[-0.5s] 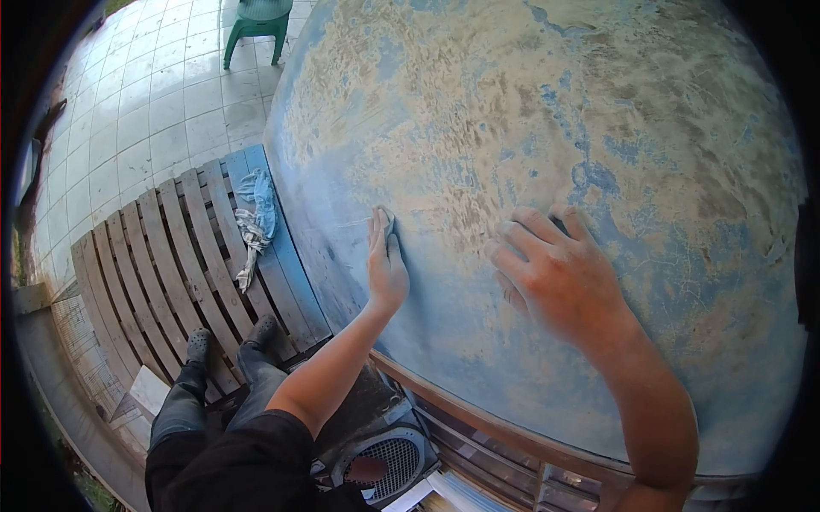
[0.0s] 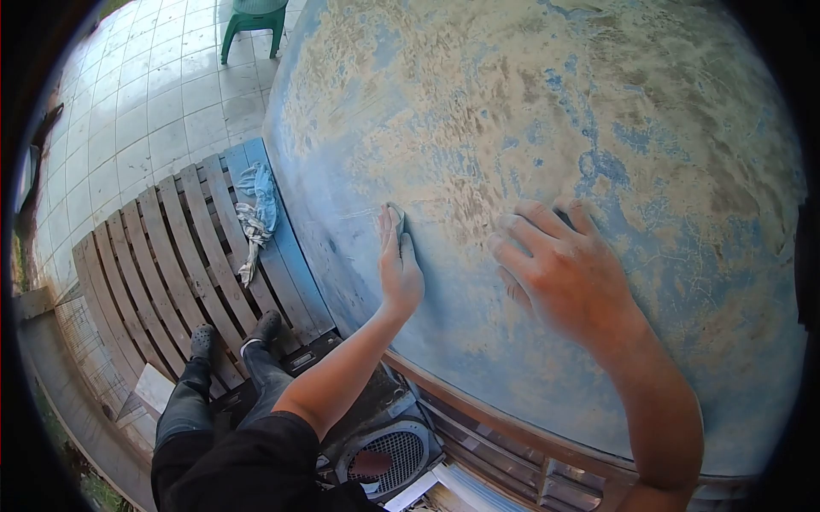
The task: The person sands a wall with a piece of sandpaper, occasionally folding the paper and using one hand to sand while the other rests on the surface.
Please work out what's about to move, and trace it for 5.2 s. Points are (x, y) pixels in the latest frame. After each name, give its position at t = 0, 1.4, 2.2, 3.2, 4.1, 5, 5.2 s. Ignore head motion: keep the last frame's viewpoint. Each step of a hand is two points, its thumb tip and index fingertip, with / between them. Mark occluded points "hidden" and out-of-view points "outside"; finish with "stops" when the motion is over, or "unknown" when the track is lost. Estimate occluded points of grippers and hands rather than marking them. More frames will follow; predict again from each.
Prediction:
folded piece of sandpaper: (397, 220) (394, 225) (386, 211) (383, 220) (387, 203) (425, 236) (409, 185)
left hand: (408, 239)/(396, 206) (402, 240)/(388, 215) (397, 229)/(387, 201) (389, 241)/(378, 207) (399, 225)/(392, 192) (419, 255)/(421, 213) (413, 207)/(408, 170)

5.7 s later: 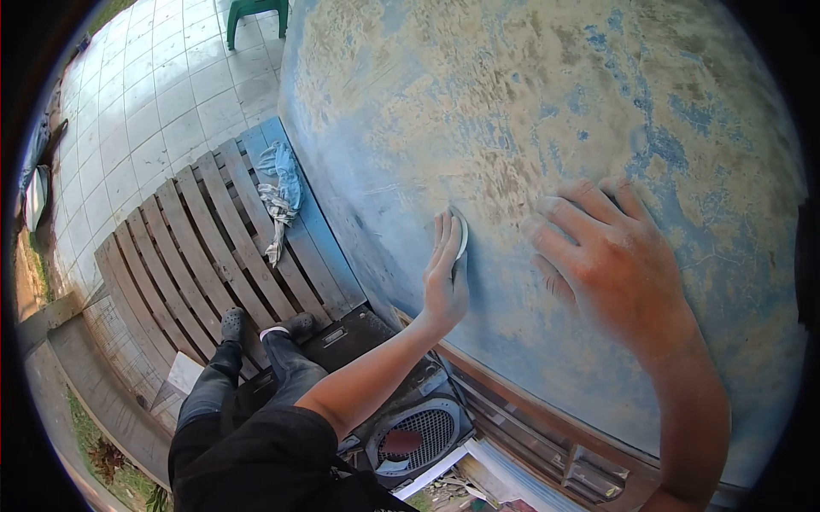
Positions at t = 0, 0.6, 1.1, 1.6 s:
folded piece of sandpaper: (459, 233) (472, 229) (426, 188) (419, 182)
left hand: (454, 251)/(453, 210) (464, 243)/(474, 208) (427, 215)/(425, 176) (434, 208)/(429, 170)

